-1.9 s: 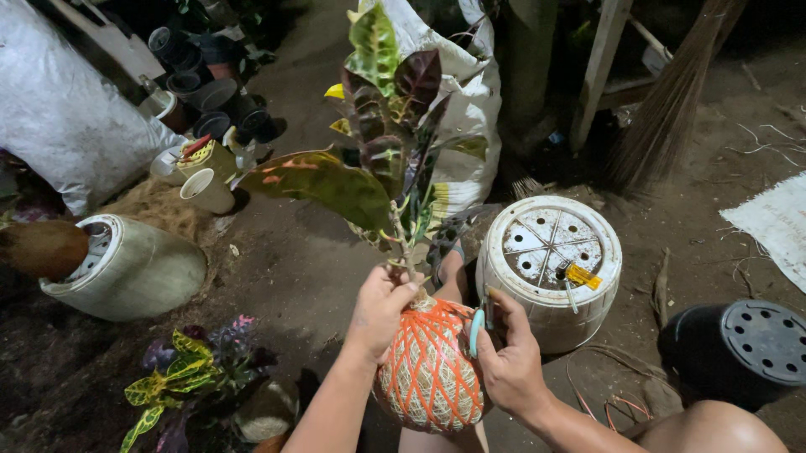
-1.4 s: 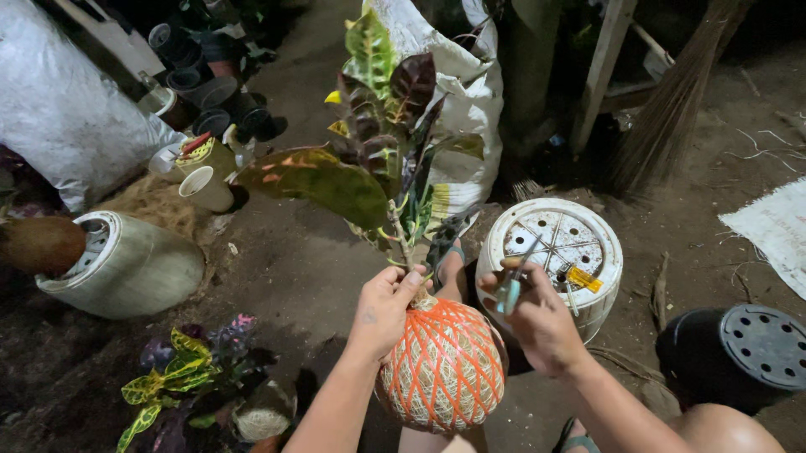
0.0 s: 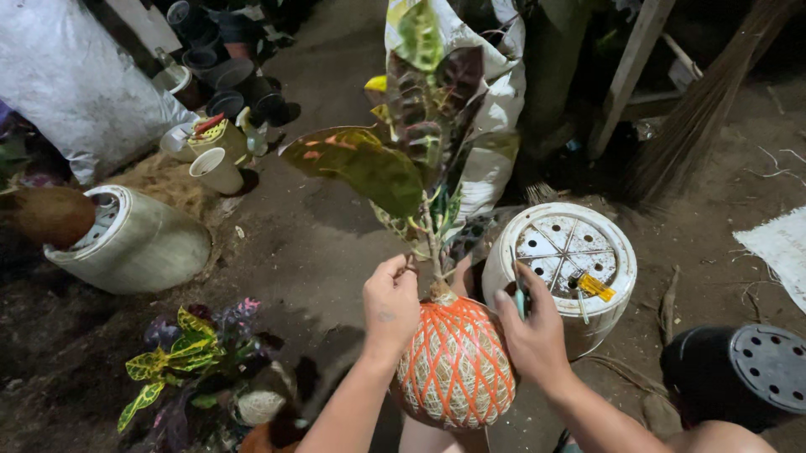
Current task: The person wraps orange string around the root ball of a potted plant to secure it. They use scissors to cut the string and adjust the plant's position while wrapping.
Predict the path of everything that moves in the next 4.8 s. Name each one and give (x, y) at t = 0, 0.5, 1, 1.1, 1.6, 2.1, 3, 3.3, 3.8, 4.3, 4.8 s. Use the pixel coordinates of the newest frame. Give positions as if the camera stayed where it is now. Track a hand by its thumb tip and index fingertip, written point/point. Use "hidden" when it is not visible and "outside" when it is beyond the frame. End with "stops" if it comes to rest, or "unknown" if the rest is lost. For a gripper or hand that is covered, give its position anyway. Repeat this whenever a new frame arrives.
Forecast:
croton plant with orange-netted root ball: (453, 356) (454, 355) (458, 358) (459, 356) (451, 361) (461, 361) (462, 364) (460, 364) (458, 363) (434, 362) (443, 361)
scissors with light blue handles: (519, 294) (516, 292) (506, 319) (511, 312) (489, 314) (495, 327) (492, 335) (486, 336) (497, 329) (466, 323) (509, 299)
left hand: (412, 268)/(415, 260) (423, 269)/(415, 248) (423, 271)/(423, 257) (427, 269)/(427, 258) (422, 282)/(438, 264) (425, 294)/(440, 266) (428, 295)/(440, 269) (427, 297)/(441, 271) (421, 292)/(433, 269) (451, 368)/(397, 314) (380, 321)/(369, 292)
right hand: (499, 297)/(514, 269) (517, 316)/(530, 272) (505, 332)/(518, 288) (508, 328)/(526, 286) (491, 328)/(505, 284) (515, 364)/(495, 307) (508, 370)/(492, 315) (497, 370)/(481, 314) (507, 352)/(525, 297) (472, 347)/(498, 301) (513, 307)/(511, 293)

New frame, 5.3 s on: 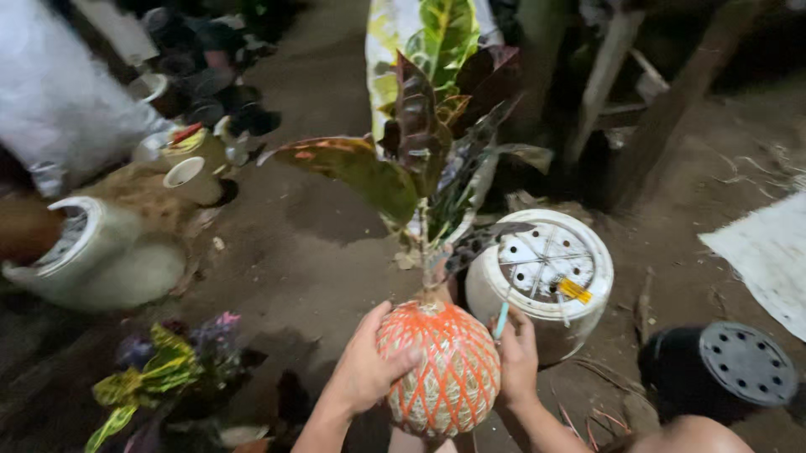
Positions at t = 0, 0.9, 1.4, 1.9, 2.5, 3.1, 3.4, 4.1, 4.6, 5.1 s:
croton plant with orange-netted root ball: (441, 361) (439, 373) (466, 359) (450, 358) (448, 358) (467, 365) (456, 360) (430, 367) (441, 375) (457, 367)
scissors with light blue handles: (504, 312) (516, 279) (526, 285) stops
left hand: (415, 347)/(386, 306) (421, 376)/(390, 320) (430, 324)/(426, 302) (420, 379)/(407, 317) (421, 375)/(395, 322) (454, 403)/(413, 322) (435, 384)/(413, 315) (393, 365)/(402, 316) (410, 375)/(405, 318) (393, 342)/(407, 324)
right hand: (505, 323)/(504, 310) (503, 282)/(508, 280) (542, 326)/(489, 319) (530, 344)/(476, 332) (511, 324)/(470, 325) (529, 336)/(490, 317) (536, 331)/(488, 314) (475, 356)/(454, 325) (479, 343)/(459, 324) (515, 333)/(485, 314)

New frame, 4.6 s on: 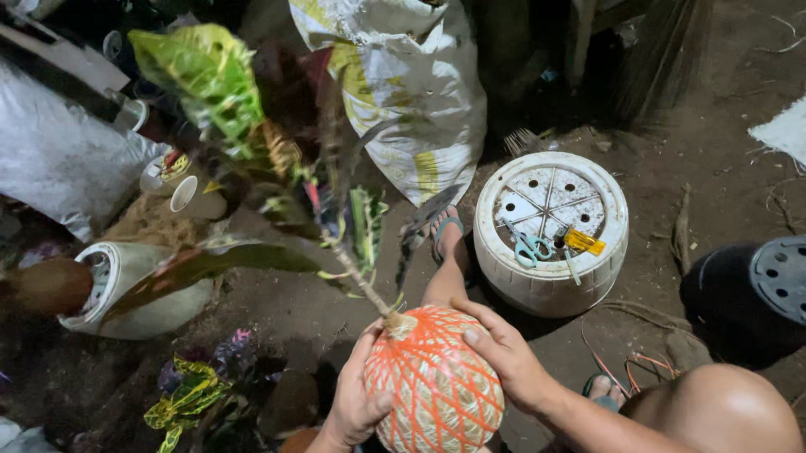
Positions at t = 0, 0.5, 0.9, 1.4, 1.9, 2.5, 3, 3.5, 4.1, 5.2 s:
croton plant with orange-netted root ball: (431, 375) (451, 359) (465, 338) (451, 343) (477, 361) (443, 361) (431, 362) (394, 369) (355, 373) (346, 346)
left hand: (386, 392)/(387, 319) (379, 347)/(397, 319) (404, 344)/(387, 306) (425, 382)/(373, 332) (448, 405)/(401, 340) (425, 402)/(401, 350) (395, 387)/(377, 341) (327, 348)/(371, 326) (301, 347)/(366, 319) (310, 352)/(362, 316)
right hand: (469, 332)/(450, 310) (505, 316)/(476, 294) (521, 283)/(480, 282) (489, 261)/(450, 271) (496, 272)/(471, 271) (474, 281)/(444, 292) (474, 289)/(440, 295) (478, 345)/(436, 308) (450, 381)/(429, 298) (468, 335)/(471, 299)

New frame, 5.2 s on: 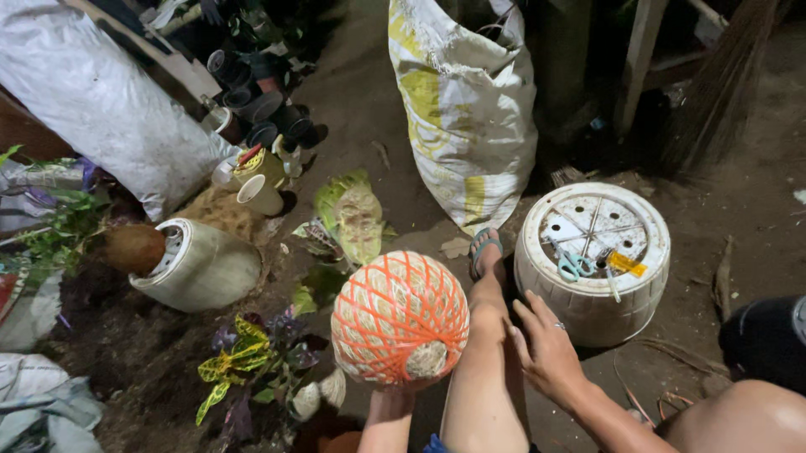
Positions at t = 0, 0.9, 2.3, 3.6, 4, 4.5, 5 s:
croton plant with orange-netted root ball: (401, 317) (440, 332) (477, 352) (469, 353) (453, 355) (472, 342) (494, 325)
left hand: (371, 315)/(416, 295) (380, 323)/(431, 301) (452, 354)/(447, 295) (426, 347)/(445, 300) (402, 312)/(436, 294) (431, 297)/(441, 279) (454, 288)/(454, 272)
right hand: (510, 326)/(516, 296) (456, 378)/(483, 297) (506, 397)/(516, 333) (502, 351)/(508, 297) (469, 374)/(492, 320) (469, 385)/(509, 323) (551, 290)/(525, 273)

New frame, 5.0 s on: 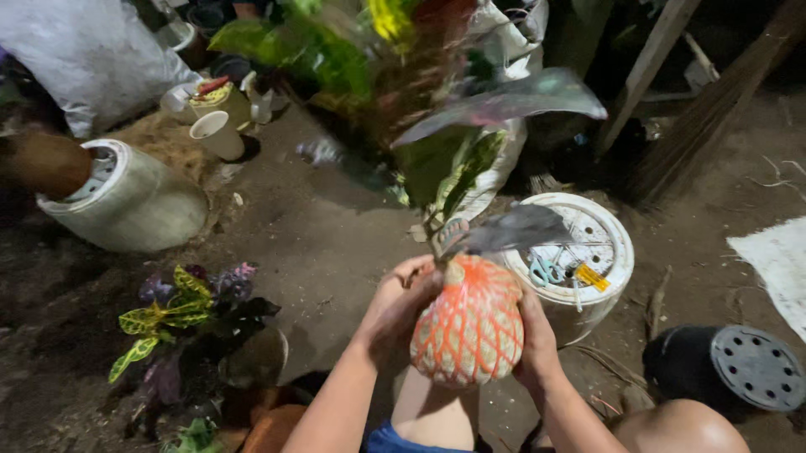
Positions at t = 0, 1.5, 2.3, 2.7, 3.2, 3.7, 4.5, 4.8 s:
croton plant with orange-netted root ball: (466, 318) (450, 296) (432, 293) (433, 294) (437, 296) (450, 303) (454, 311) (469, 312)
left hand: (433, 275)/(433, 259) (448, 328)/(401, 253) (384, 275)/(390, 265) (399, 277)/(390, 257) (426, 292)/(386, 258) (405, 297)/(400, 267) (436, 327)/(409, 280) (463, 348)/(420, 287)
right hand: (531, 294)/(504, 272) (487, 306)/(503, 279) (488, 285)/(482, 251) (487, 283)/(480, 254) (489, 288)/(482, 260) (503, 299)/(496, 266) (510, 312)/(502, 274) (488, 364)/(528, 289)

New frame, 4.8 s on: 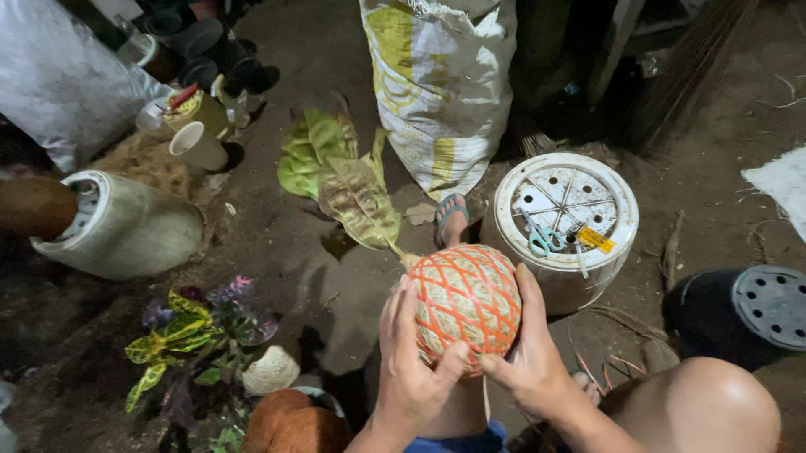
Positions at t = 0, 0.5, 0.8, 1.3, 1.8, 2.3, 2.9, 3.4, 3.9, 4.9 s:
croton plant with orange-netted root ball: (461, 305) (461, 323) (459, 318) (454, 327) (481, 316) (466, 320) (450, 341) (486, 338) stops
left hand: (459, 344)/(405, 286) (406, 345)/(410, 292) (438, 361)/(401, 268) (445, 346)/(395, 269) (485, 330)/(413, 270) (463, 335)/(404, 273) (447, 371)/(416, 286) (498, 367)/(463, 280) (502, 373)/(473, 293) (517, 371)/(488, 296)
right hand: (486, 358)/(524, 268) (503, 374)/(543, 291) (490, 377)/(535, 295) (484, 382)/(514, 301) (505, 370)/(538, 302) (493, 383)/(529, 306) (504, 392)/(533, 312) (604, 252)/(617, 232) (577, 233)/(581, 212) (559, 239)/(561, 215)

